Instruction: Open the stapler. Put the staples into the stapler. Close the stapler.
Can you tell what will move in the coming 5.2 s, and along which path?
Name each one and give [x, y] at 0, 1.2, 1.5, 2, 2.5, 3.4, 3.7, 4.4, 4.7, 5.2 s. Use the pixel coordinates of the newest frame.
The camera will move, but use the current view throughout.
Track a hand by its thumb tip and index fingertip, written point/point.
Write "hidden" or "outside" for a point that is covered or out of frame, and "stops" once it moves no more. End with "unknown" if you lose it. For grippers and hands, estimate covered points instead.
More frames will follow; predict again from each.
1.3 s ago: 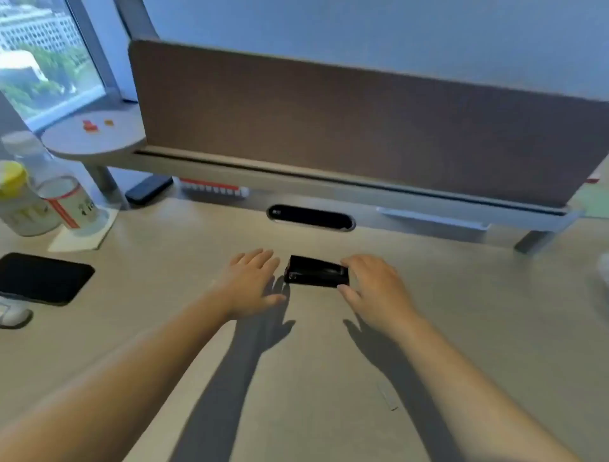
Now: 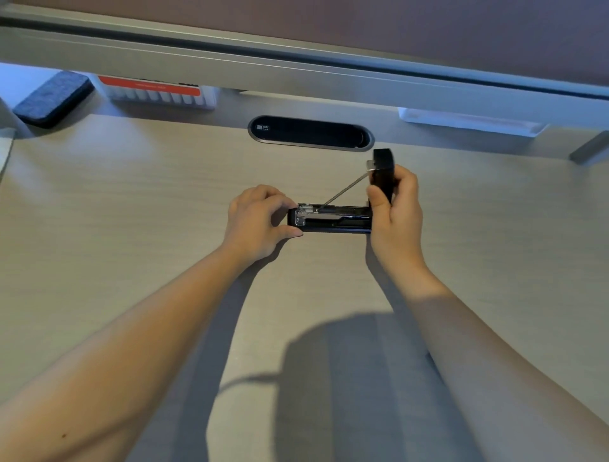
black stapler: [333, 217] [367, 278] [368, 299] [364, 400] [358, 461] outside outside [358, 459] outside [349, 451]
silver strip of staples: hidden [451, 379] [437, 383] [387, 431] outside outside outside hidden hidden hidden
left hand: [301, 228]/[294, 203] [318, 292]/[309, 262] [320, 312]/[312, 281] [323, 408]/[318, 367] outside/[316, 413] outside/[317, 424] outside/[314, 423] [308, 457]/[303, 416] [312, 461]/[304, 413] [315, 451]/[305, 403]
right hand: [371, 184]/[377, 166] [431, 365]/[440, 348] [425, 367]/[424, 356] [390, 415]/[386, 395] outside/[348, 451] outside outside/[376, 444] [461, 461]/[593, 444] outside/[476, 433] [350, 460]/[355, 412]

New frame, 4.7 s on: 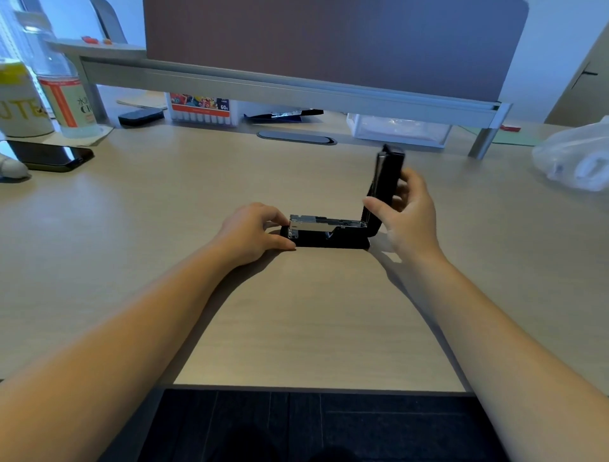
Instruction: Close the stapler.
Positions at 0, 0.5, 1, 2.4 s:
black stapler: [329, 232] [321, 223] [326, 224] [316, 162]
left hand: [296, 241]/[291, 222] [299, 237]/[292, 221] [309, 203]/[298, 220] [298, 169]/[287, 158]
right hand: [365, 193]/[385, 166] [321, 223]/[321, 184] [335, 238]/[352, 200] [332, 172]/[340, 160]

